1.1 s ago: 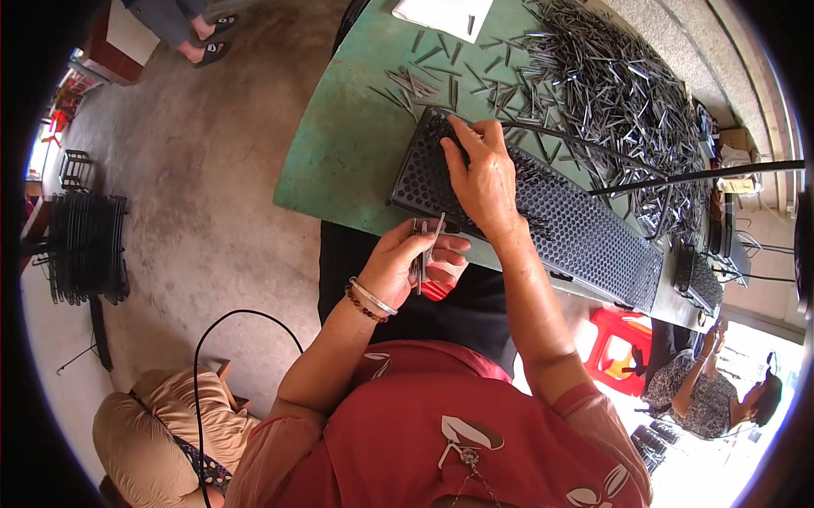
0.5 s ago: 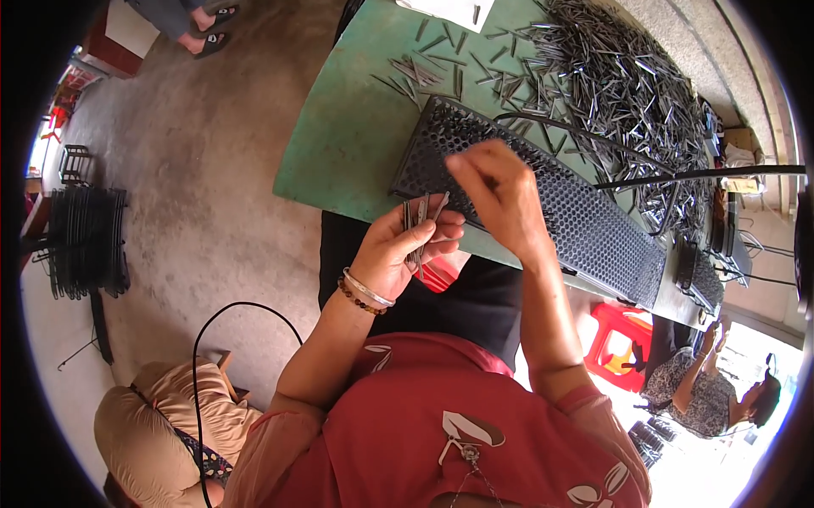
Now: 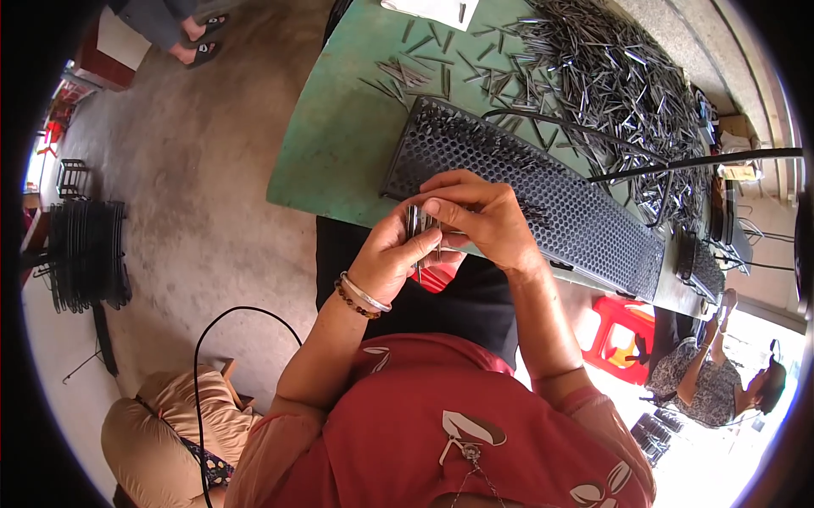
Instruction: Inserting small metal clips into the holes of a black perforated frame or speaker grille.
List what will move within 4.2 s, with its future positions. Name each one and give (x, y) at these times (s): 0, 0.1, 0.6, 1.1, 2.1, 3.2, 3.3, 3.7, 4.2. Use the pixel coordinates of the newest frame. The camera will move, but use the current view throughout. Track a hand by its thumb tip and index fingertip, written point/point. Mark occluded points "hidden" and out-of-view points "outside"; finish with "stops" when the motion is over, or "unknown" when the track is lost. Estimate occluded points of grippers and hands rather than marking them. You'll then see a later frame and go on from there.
bunch of thin metal clips: (416, 229) (414, 228) (413, 236) (414, 236) (421, 241) (429, 256) (426, 260) (383, 218) (333, 170)
left hand: (437, 226)/(446, 199) (433, 223)/(443, 199) (426, 226)/(445, 211) (427, 227)/(447, 213) (432, 230)/(452, 218) (433, 236)/(459, 232) (427, 239)/(455, 236) (377, 195)/(394, 171) (340, 170)/(335, 137)
right hand: (432, 206)/(426, 196) (439, 199)/(430, 191) (463, 118)/(465, 108) (458, 130)/(461, 119) (460, 140)/(457, 123) (487, 142)/(487, 133) (488, 129)/(492, 117) (475, 130)/(480, 119) (462, 145)/(467, 134)

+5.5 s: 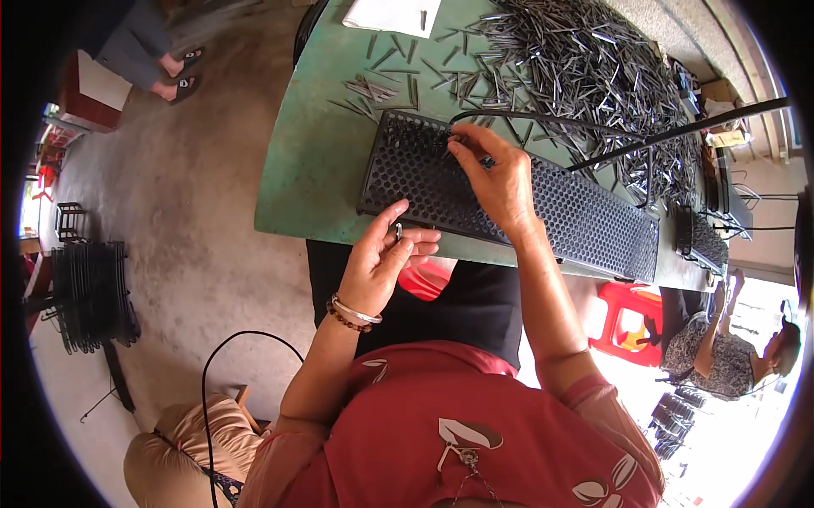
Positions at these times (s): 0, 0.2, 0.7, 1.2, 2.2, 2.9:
bunch of thin metal clips: (397, 232) (400, 232) (401, 233) (401, 235) (417, 235) hidden
left hand: (409, 238)/(408, 202) (411, 238)/(410, 202) (412, 239)/(410, 205) (412, 240)/(409, 205) (427, 242)/(429, 215) (396, 211)/(387, 171)
right hand: (456, 148)/(459, 130) (454, 150)/(454, 131) (453, 150)/(455, 134) (454, 153)/(456, 139) (461, 155)/(462, 145) (475, 167)/(476, 151)

